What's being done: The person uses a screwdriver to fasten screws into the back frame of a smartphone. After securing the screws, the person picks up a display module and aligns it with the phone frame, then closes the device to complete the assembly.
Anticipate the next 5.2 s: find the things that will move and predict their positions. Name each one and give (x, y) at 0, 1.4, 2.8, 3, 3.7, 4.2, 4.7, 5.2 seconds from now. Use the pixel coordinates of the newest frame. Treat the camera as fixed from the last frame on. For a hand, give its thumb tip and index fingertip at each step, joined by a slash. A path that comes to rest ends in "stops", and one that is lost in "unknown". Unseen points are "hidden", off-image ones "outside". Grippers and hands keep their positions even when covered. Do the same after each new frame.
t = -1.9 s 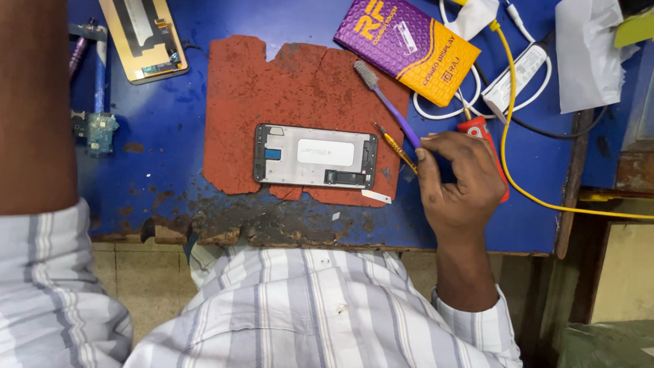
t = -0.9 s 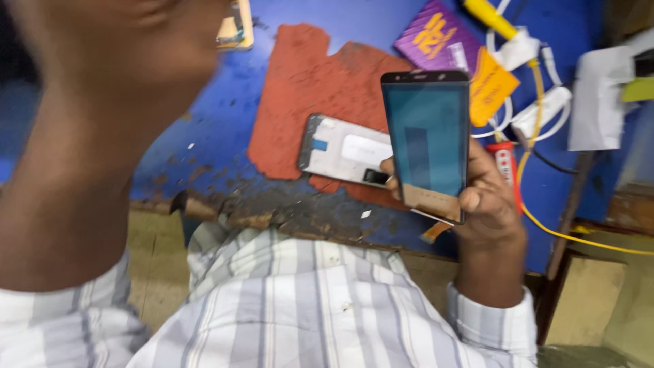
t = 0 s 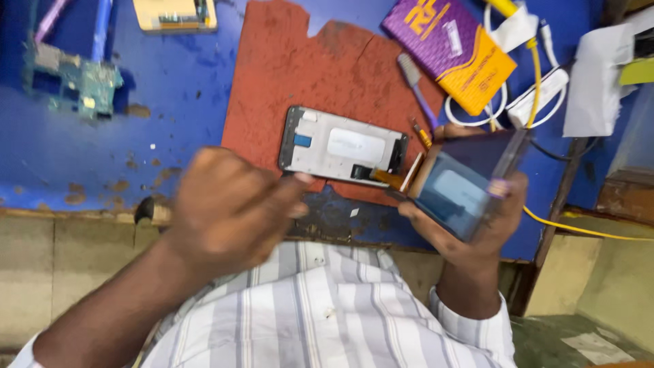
black phone display module: (468, 182) (449, 201) (462, 209) (459, 214) (452, 209) (456, 212) (449, 189) (444, 187)
left hand: (297, 207)/(298, 183) (364, 246)/(363, 192) (366, 226)/(362, 200) (361, 235)/(358, 199) (361, 243)/(351, 199) (360, 237)/(350, 197) (348, 219)/(343, 189) (330, 214)/(330, 184)
right hand: (402, 208)/(470, 174) (391, 212)/(454, 171) (397, 209)/(466, 154) (394, 208)/(448, 155) (388, 207)/(435, 153) (391, 208)/(445, 151) (389, 210)/(458, 149) (385, 209)/(448, 161)

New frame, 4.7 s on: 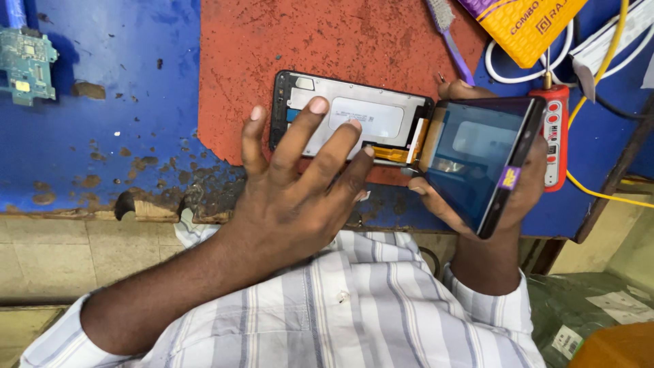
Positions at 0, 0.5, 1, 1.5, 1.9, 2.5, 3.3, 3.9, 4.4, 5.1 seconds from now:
black phone display module: (478, 160) (472, 157) (461, 151) (453, 155) (445, 153) (377, 116) (361, 111) (361, 109) (364, 112) (375, 145)
smartphone body frame: (353, 120) (344, 117) (338, 114) (333, 115) (328, 113) (330, 109) (360, 114) (362, 111) (364, 114) (375, 145)
left hand: (359, 191)/(353, 158) (339, 186)/(339, 153) (325, 165)/(334, 147) (325, 172)/(333, 150) (316, 171)/(329, 149) (240, 124)/(238, 104) (273, 122)/(287, 81) (315, 126)/(310, 44) (312, 131)/(327, 50) (312, 129)/(324, 117)
right hand: (406, 183)/(493, 111) (400, 184)/(479, 125) (397, 183)/(465, 133) (390, 183)/(459, 136) (391, 181)/(456, 130) (374, 170)/(398, 112) (388, 168)/(377, 113) (383, 166)/(376, 115) (386, 135)/(398, 90) (388, 154)/(402, 134)

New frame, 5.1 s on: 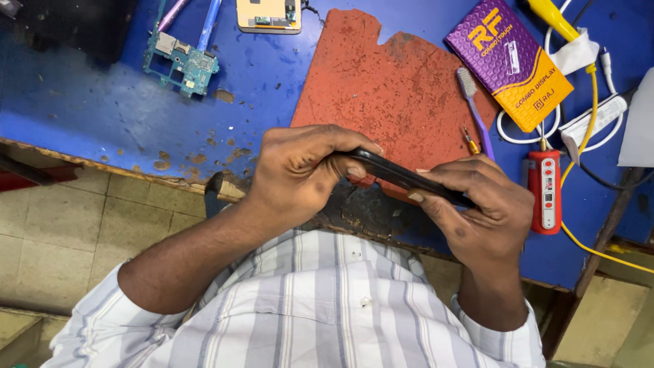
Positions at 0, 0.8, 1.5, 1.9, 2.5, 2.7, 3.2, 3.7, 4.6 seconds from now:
black phone display module: (407, 178) (384, 169) (389, 157) (398, 151) (447, 73) (426, 94) (424, 113) (421, 112) (419, 126)
smartphone body frame: (407, 178) (384, 169) (388, 157) (398, 151) (446, 73) (425, 94) (424, 114) (421, 112) (418, 127)
left hand: (359, 157)/(372, 148) (357, 140)/(367, 130) (374, 133)/(385, 95) (388, 125)/(400, 86) (465, 10)/outside (441, 50)/outside (432, 75)/outside (430, 72)/outside (430, 105)/(450, 9)
right hand: (415, 190)/(428, 174) (403, 182)/(416, 158) (408, 180)/(434, 151) (415, 173)/(443, 145) (464, 96)/(507, 55) (444, 117)/(478, 80) (439, 136)/(468, 102) (437, 133)/(466, 101) (433, 128)/(458, 92)

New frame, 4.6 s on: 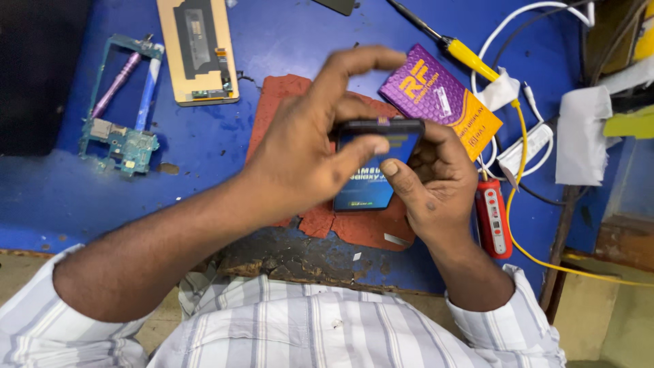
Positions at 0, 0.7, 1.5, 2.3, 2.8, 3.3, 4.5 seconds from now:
black phone display module: (372, 166) (388, 165) (374, 182) (403, 175) (405, 178) (402, 135) (428, 133)
smartphone body frame: (372, 166) (388, 165) (374, 182) (403, 175) (405, 178) (403, 132) (428, 129)
left hand: (377, 147)/(380, 63) (383, 145)/(391, 113) (373, 143)/(380, 129) (381, 180)/(389, 155) (384, 183)/(395, 151) (368, 156)/(369, 135) (356, 130)/(365, 96)
right hand: (387, 163)/(406, 128) (411, 166)/(430, 146) (405, 154)/(405, 150) (396, 182)/(410, 157) (403, 192)/(416, 171) (462, 144)/(469, 125) (484, 148)/(493, 134)

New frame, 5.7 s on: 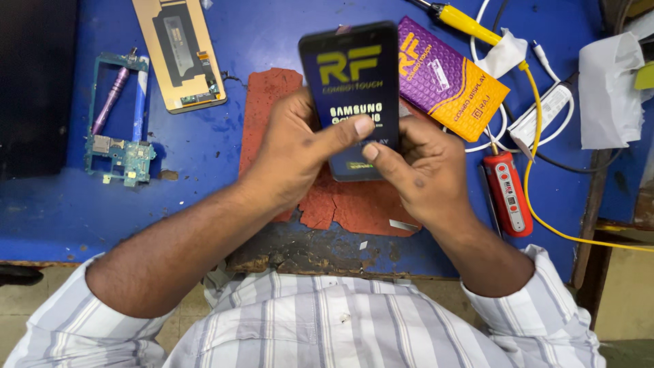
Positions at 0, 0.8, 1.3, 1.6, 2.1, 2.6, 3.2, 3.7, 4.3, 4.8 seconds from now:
black phone display module: (354, 102) (381, 136) (379, 137) (366, 130) (353, 128) (365, 119) (368, 115) (433, 73) (355, 109) (344, 101)
smartphone body frame: (354, 102) (381, 139) (379, 141) (366, 130) (353, 128) (365, 119) (368, 115) (433, 73) (355, 109) (344, 101)
left hand: (364, 124)/(365, 106) (341, 124)/(359, 111) (333, 131)/(356, 118) (353, 124)/(350, 101) (344, 102)/(342, 79) (343, 82)/(347, 57) (339, 81)/(343, 56) (338, 132)/(365, 113) (291, 80)/(391, 78) (294, 51)/(387, 66)
right hand: (368, 146)/(368, 136) (418, 147)/(417, 124) (420, 151)/(415, 127) (393, 150)/(400, 136) (382, 155)/(383, 137) (380, 147)/(386, 110) (380, 145)/(388, 111) (423, 115)/(445, 87) (359, 145)/(358, 109) (416, 122)/(422, 98)

